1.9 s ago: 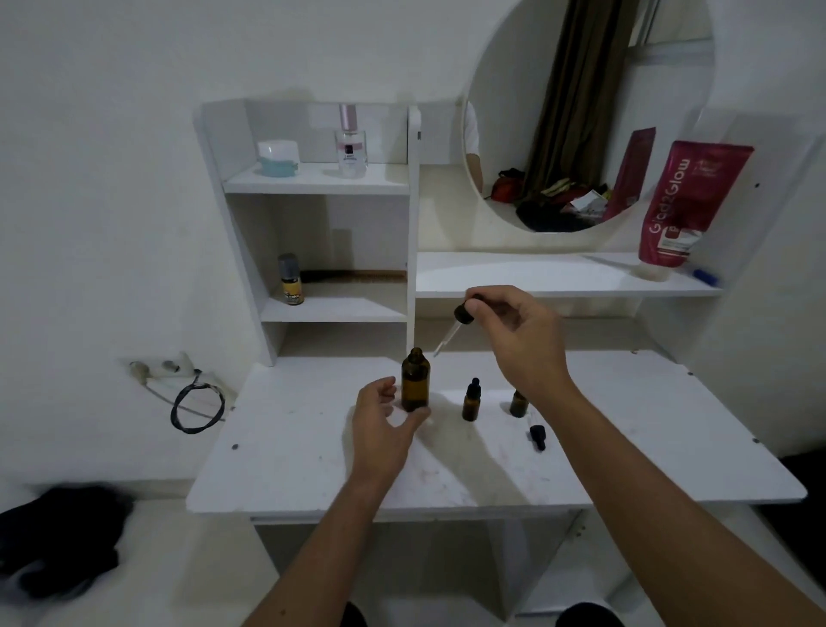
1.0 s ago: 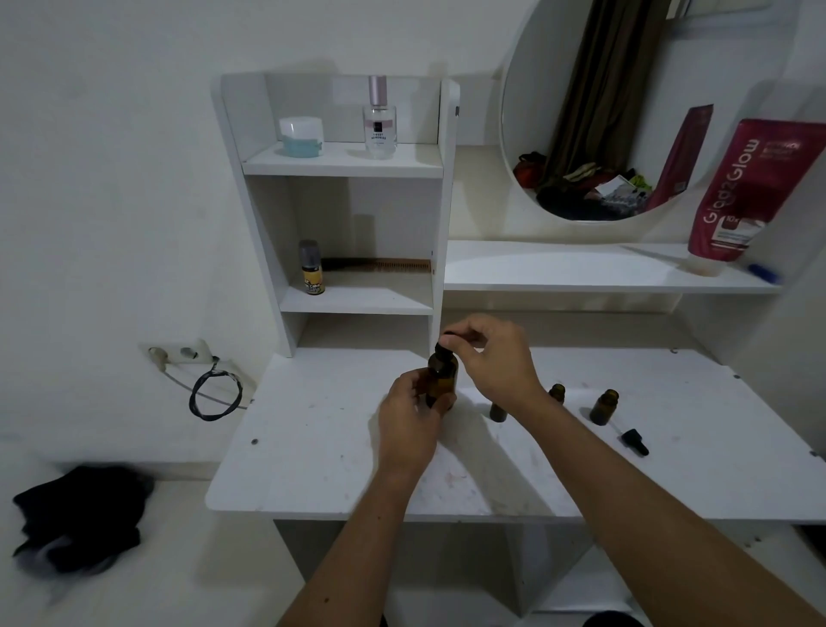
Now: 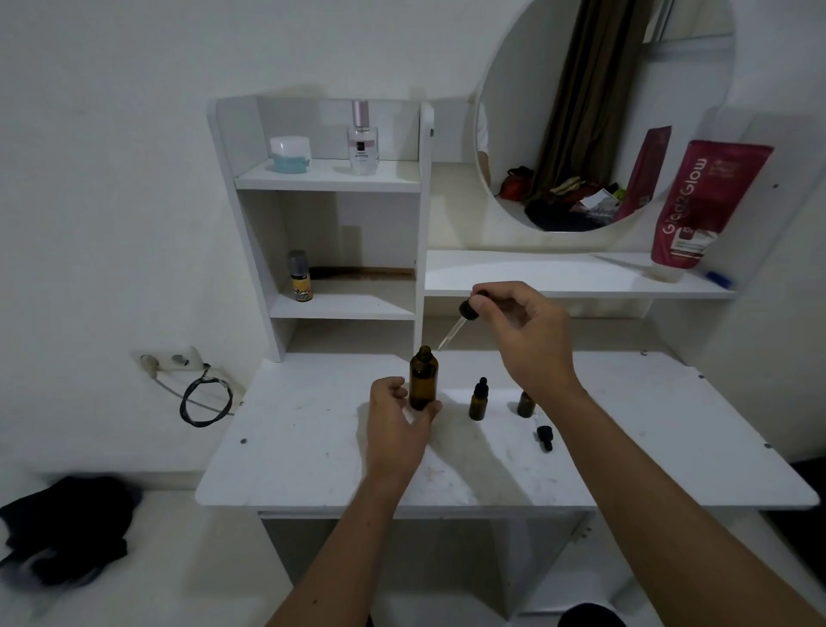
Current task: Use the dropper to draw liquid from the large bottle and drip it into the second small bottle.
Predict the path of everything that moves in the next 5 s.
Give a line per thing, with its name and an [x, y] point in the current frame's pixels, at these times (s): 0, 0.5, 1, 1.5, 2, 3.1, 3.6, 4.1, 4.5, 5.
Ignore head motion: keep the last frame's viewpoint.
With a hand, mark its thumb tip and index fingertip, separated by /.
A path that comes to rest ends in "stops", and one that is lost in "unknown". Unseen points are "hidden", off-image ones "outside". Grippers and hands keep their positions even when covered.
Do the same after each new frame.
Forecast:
large glass dropper with black cap: [466, 313] [566, 345] [564, 356] [545, 374] [547, 373] [483, 319] [455, 309] [429, 338] [428, 348] [426, 345]
left hand: [437, 402]/[400, 382] [521, 428]/[504, 404] [537, 406]/[522, 383] [532, 400]/[529, 389] [531, 402]/[531, 390] [435, 402]/[408, 382] [432, 395]/[412, 374] [430, 396]/[413, 374] [430, 394]/[412, 373] [434, 399]/[399, 374]
right hand: [480, 303]/[478, 290] [576, 339]/[576, 327] [573, 350]/[574, 340] [552, 366]/[550, 368] [555, 365]/[551, 364] [498, 308]/[494, 297] [467, 301]/[464, 289] [434, 330]/[431, 319] [430, 347]/[428, 332] [507, 373]/[512, 356]

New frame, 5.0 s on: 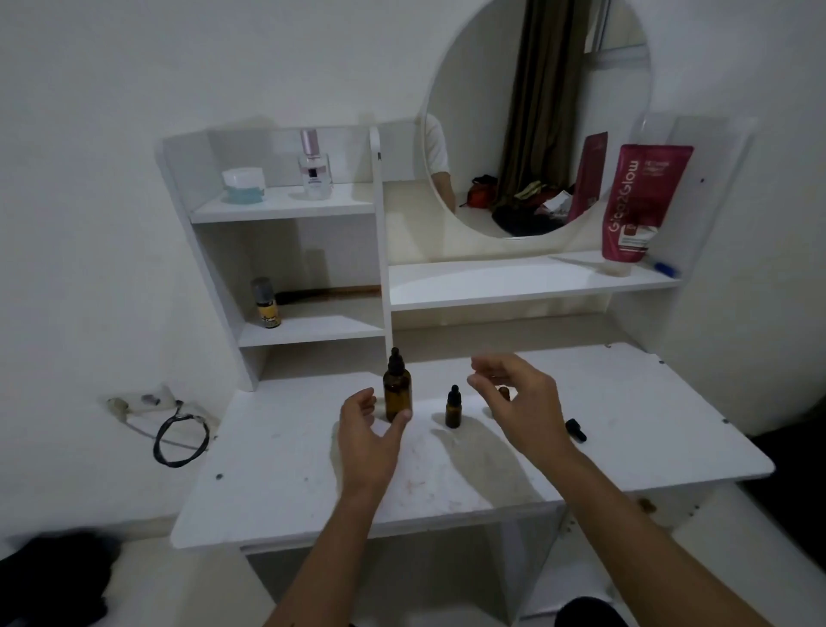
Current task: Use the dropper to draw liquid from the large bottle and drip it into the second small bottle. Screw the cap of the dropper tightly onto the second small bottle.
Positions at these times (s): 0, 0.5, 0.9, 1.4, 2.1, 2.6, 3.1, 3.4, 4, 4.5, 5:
small black dropper cap: [519, 436] [519, 436] [532, 433] [560, 434] [519, 382] [507, 395] [506, 398] [506, 397] stops
left hand: [407, 411]/[372, 391] [495, 442]/[472, 417] [504, 434]/[482, 404] [513, 413]/[495, 390] [508, 412]/[505, 397] [506, 413]/[503, 397] [505, 413]/[504, 399] [504, 413]/[502, 399] [503, 413]/[499, 397] [498, 412]/[495, 398] [449, 434]/[434, 423]
right hand: [474, 378]/[477, 361] [506, 440]/[526, 431] [531, 439]/[538, 443] [569, 444]/[572, 433] [531, 382]/[521, 368] [503, 385]/[512, 378] [508, 389]/[505, 375] [507, 389]/[509, 374] [519, 393]/[503, 376] [510, 397]/[499, 381] [478, 379]/[479, 357]

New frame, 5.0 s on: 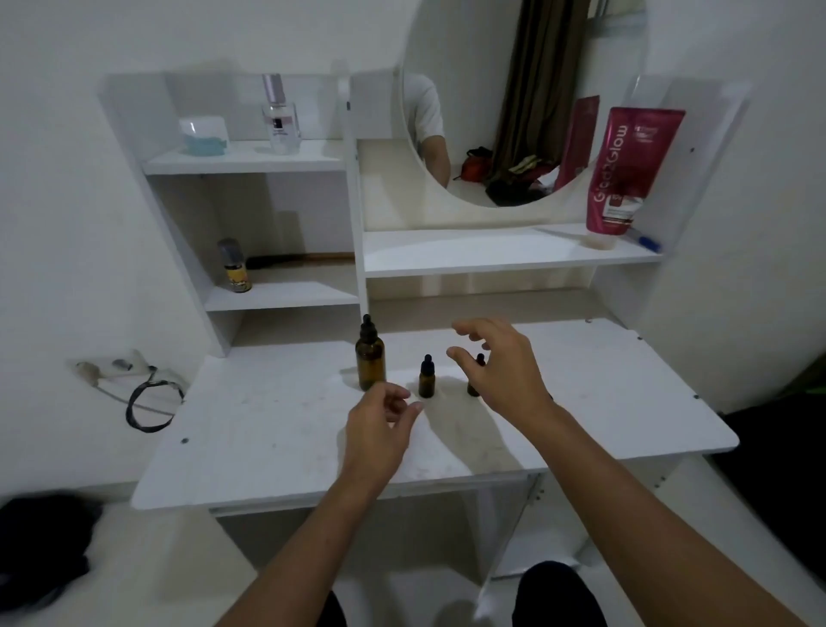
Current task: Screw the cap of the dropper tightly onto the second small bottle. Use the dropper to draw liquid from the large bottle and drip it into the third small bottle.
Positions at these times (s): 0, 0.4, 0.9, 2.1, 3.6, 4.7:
large glass dropper with black cap: [366, 327] [369, 327] [371, 332] [523, 306] [533, 342] [474, 313]
left hand: [421, 403]/[407, 392] [386, 376]/[358, 353] [379, 376]/[362, 359] [505, 406]/[481, 382] [518, 376]/[519, 363] [455, 410]/[447, 393]
right hand: [453, 349]/[455, 326] [370, 333]/[374, 315] [370, 321]/[369, 324] [535, 296]/[533, 286] [542, 335]/[537, 330] [484, 307]/[484, 297]

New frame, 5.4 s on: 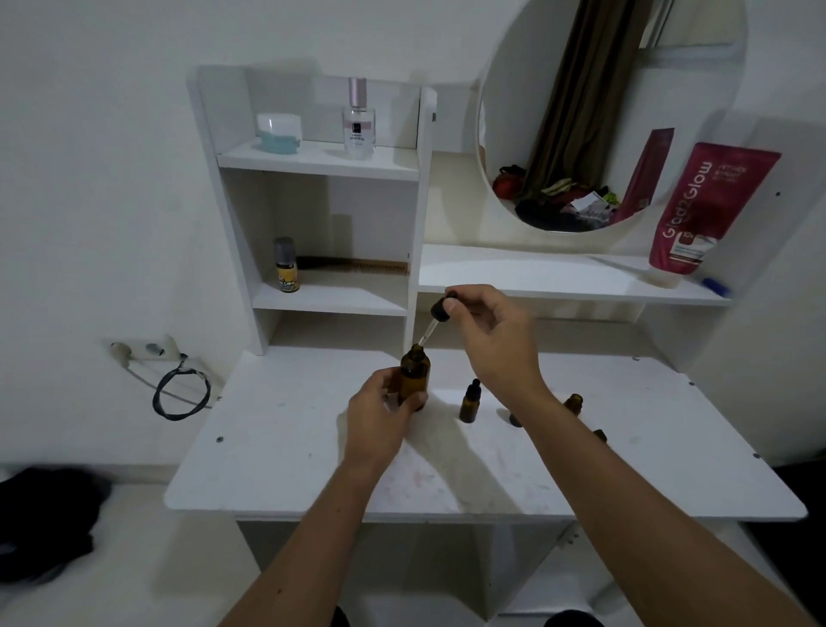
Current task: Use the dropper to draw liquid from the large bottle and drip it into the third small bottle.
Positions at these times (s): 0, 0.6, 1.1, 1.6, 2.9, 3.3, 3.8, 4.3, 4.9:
large glass dropper with black cap: [440, 310] [420, 346] [457, 297] [613, 364] [595, 380] [609, 373] [625, 357] [502, 324] [438, 314]
left hand: [424, 393]/[403, 372] [423, 393]/[404, 373] [433, 399]/[391, 365] [543, 443]/[529, 413] [570, 412]/[571, 401] [572, 412]/[567, 396] [577, 436]/[558, 409] [438, 414]/[403, 385] [417, 393]/[401, 372]
right hand: [454, 305]/[451, 295] [425, 337]/[424, 339] [470, 288]/[470, 278] [627, 358]/[626, 349] [607, 377]/[600, 373] [620, 370]/[615, 364] [639, 352]/[638, 346] [518, 317]/[519, 304] [449, 307]/[449, 297]

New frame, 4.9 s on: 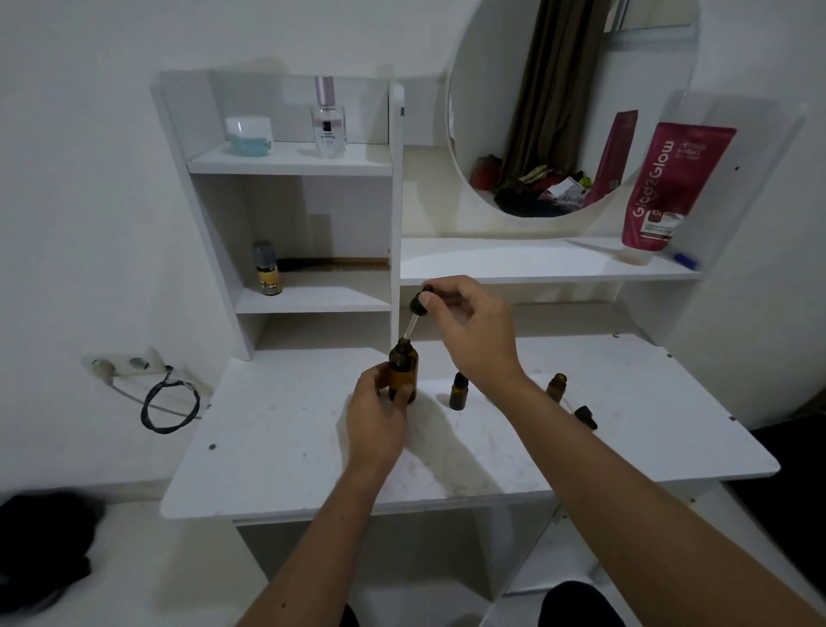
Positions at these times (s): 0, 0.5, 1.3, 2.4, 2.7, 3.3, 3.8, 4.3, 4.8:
large glass dropper with black cap: [419, 305] [406, 342] [430, 307] [612, 338] [604, 345] [576, 362] [578, 363] [595, 341] [524, 318]
left hand: [406, 385]/[389, 366] [404, 386]/[389, 364] [409, 389]/[384, 368] [572, 423]/[543, 388] [569, 410]/[542, 375] [557, 400]/[551, 384] [553, 399]/[550, 387] [555, 406]/[539, 379] [460, 411]/[445, 397]
right hand: [430, 298]/[430, 288] [408, 334]/[406, 331] [442, 301]/[440, 289] [628, 335]/[629, 325] [618, 341]/[618, 332] [586, 360]/[584, 355] [591, 358]/[588, 356] [607, 337]/[604, 328] [542, 309]/[539, 300]

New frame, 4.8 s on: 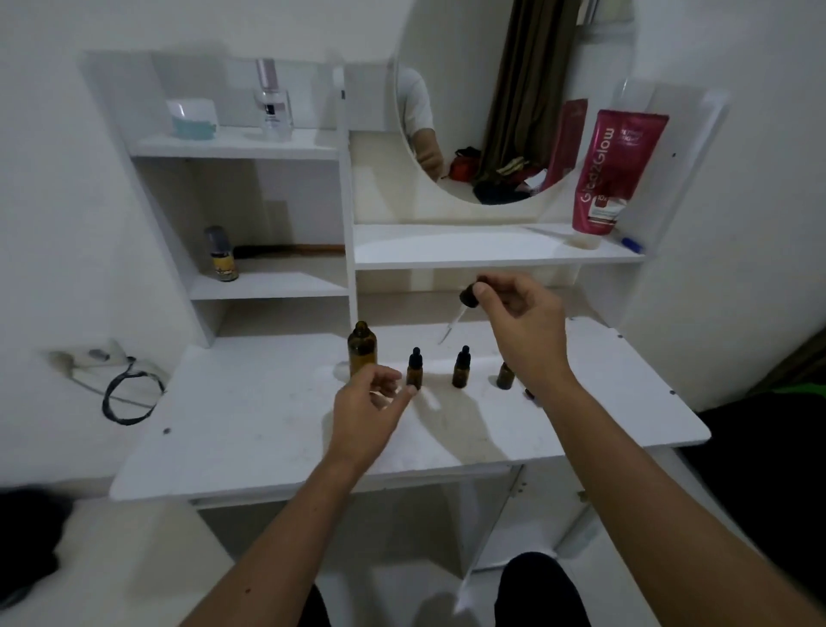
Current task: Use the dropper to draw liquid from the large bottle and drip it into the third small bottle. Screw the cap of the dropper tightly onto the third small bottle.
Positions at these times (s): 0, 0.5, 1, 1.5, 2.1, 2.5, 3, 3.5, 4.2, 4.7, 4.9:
large glass dropper with black cap: [469, 297] [384, 273] [362, 318] stops
small black dropper cap: [529, 393] [529, 393] [529, 393] [529, 393] [529, 393] [539, 393] [556, 381] [549, 354] [516, 360] stops
left hand: [412, 389]/[398, 376] [368, 368]/[345, 351] [372, 367]/[352, 352] [370, 369]/[341, 351] [373, 375]/[333, 353] [476, 393]/[450, 366] [516, 381]/[496, 353] [512, 377]/[508, 363] stops
right hand: [483, 288]/[482, 280] [394, 266]/[393, 256] [365, 310]/[363, 302] [417, 316]/[417, 300] [531, 400]/[543, 391] [539, 402]/[546, 405] [559, 391]/[565, 384] [558, 365]/[556, 350] [527, 359]/[521, 340] [527, 365]/[520, 346] [519, 367]/[520, 353]

